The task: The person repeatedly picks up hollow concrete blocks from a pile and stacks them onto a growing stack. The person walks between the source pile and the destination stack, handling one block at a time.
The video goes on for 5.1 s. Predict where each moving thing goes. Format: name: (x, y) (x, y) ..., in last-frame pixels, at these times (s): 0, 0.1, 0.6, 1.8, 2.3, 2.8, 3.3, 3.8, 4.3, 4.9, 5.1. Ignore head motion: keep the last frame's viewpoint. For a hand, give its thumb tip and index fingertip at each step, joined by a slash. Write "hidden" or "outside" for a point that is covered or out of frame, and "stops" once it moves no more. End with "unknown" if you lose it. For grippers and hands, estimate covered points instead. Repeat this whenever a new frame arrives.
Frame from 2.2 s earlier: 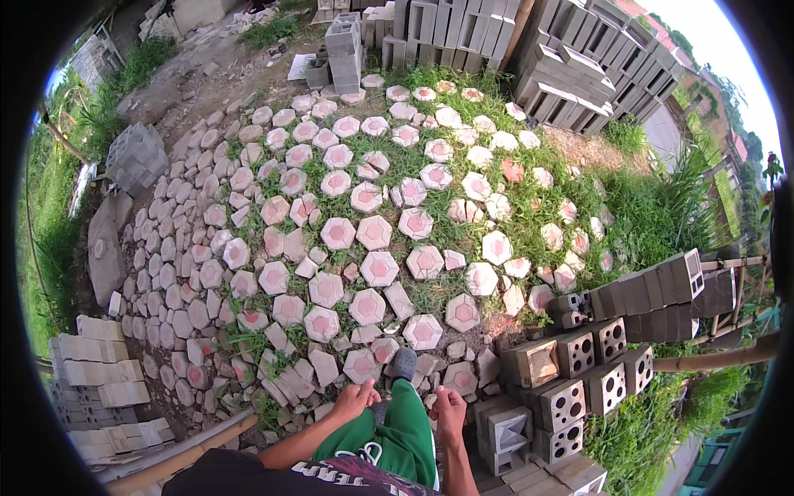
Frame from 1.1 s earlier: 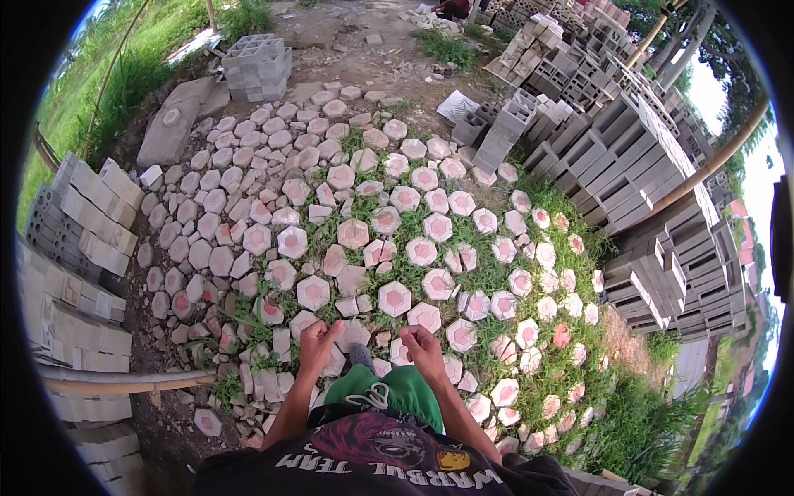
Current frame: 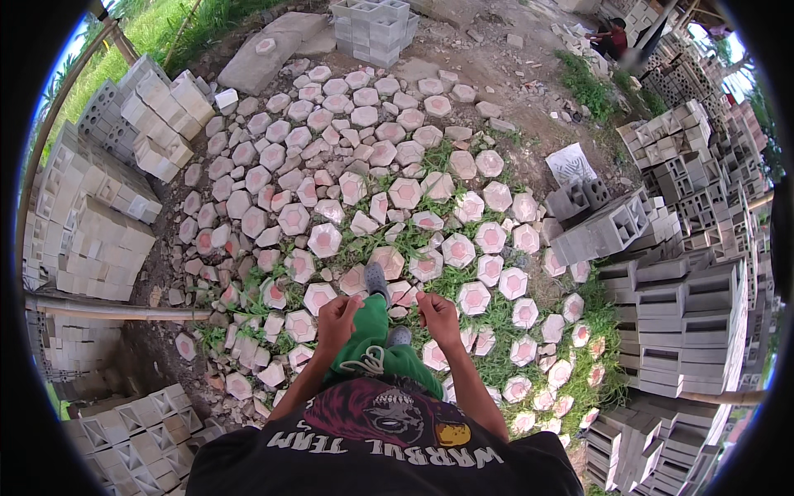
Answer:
left hand: (354, 296)/(361, 309) (358, 276)/(363, 297) (369, 145)/(375, 159) (414, 37)/(415, 42) (432, 2)/(433, 6) outside/(437, 3) outside outside outside outside outside
right hand: (419, 296)/(419, 310) (417, 275)/(417, 284) (423, 156)/(430, 163) (440, 36)/(445, 42) (459, 12)/(456, 16) (453, 4)/(452, 6) outside outside outside outside outside

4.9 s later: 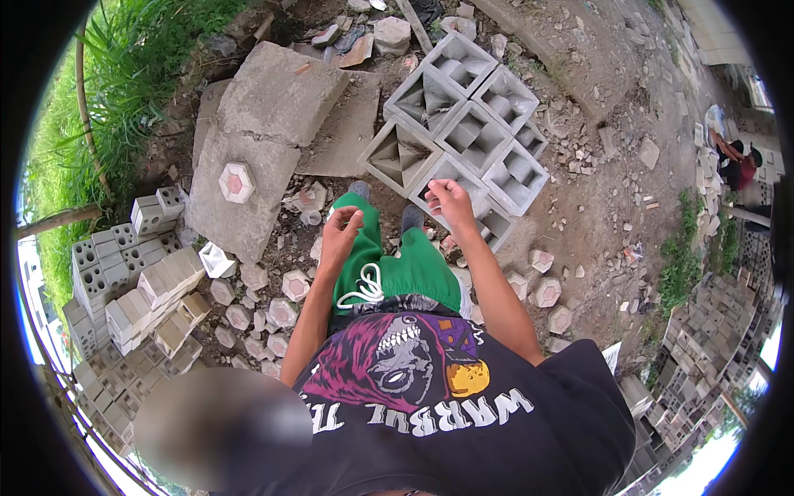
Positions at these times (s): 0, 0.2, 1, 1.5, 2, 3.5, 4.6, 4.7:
square concrete block with star pattern: (399, 156) (399, 156) (400, 162) (400, 163) (389, 167) (356, 204) (401, 373) (404, 386)
left hand: (358, 213)/(356, 209) (367, 174)/(361, 166) (384, 149)/(386, 131) (383, 149)/(387, 130) (372, 158)/(376, 143) (332, 161)/(339, 168) (440, 323)/(435, 339) (448, 344)/(437, 359)
right hand: (434, 184)/(431, 189) (433, 200)/(429, 205) (400, 196)/(404, 200) (402, 189)/(408, 193) (393, 197)/(400, 198) (388, 240)/(384, 230) (392, 411)/(397, 403) (387, 418)/(391, 411)

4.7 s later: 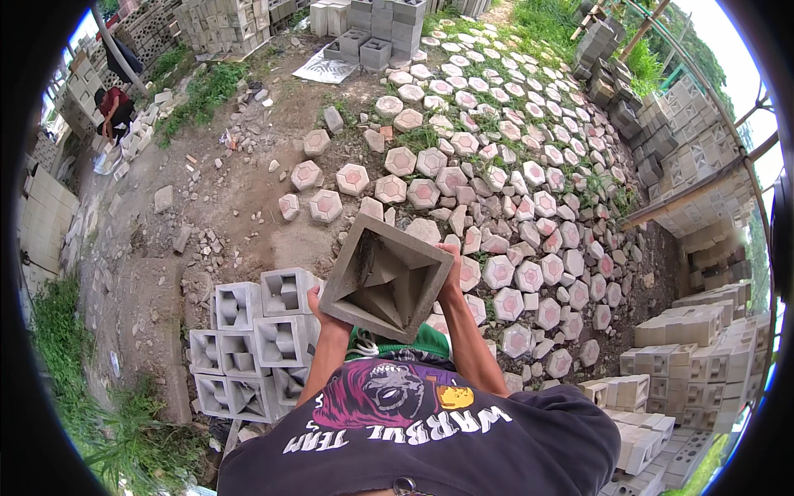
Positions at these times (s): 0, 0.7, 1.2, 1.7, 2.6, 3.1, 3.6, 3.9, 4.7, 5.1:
square concrete block with star pattern: (386, 278) (429, 206) (436, 191) (465, 142) (513, 93) (530, 66) (561, 60) (574, 67) (611, 84) (627, 93)
left hand: (318, 288)/(344, 274) (369, 178)/(395, 184) (383, 163)/(406, 167) (413, 122)/(432, 124) (483, 69)/(494, 78) (509, 48)/(517, 54) (538, 42)/(546, 47) (556, 49)/(562, 55) (602, 71)/(605, 77) (614, 78)/(618, 83)
right hand: (446, 245)/(434, 250) (492, 209)/(481, 206) (494, 198)/(483, 194) (512, 148)/(503, 145) (550, 110)/(542, 105) (560, 84)/(555, 82) (587, 75)/(582, 73) (597, 84)/(593, 83) (627, 99)/(624, 100) (644, 108)/(640, 107)

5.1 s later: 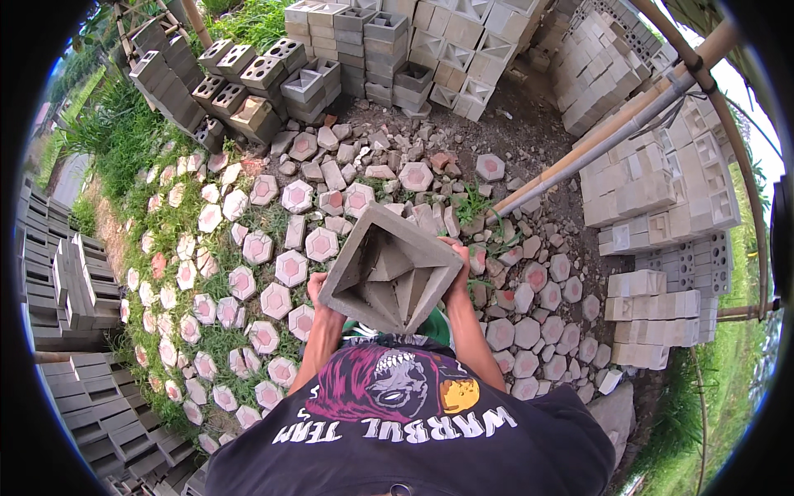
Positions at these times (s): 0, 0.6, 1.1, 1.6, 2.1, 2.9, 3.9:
square concrete block with star pattern: (391, 269) (416, 179) (426, 122) (422, 93) (448, 68) (438, 57) (422, 77)
left hand: (323, 272)/(341, 265) (353, 180)/(373, 175) (372, 109)/(387, 109) (376, 89)/(389, 90) (409, 70)/(419, 69) (405, 60)/(414, 61) (397, 77)/(401, 77)
right hand: (456, 247)/(440, 239) (474, 162)/(458, 159) (489, 121)/(474, 121) (475, 83)/(461, 89) (489, 56)/(478, 62) (463, 48)/(456, 54) (438, 72)/(432, 75)

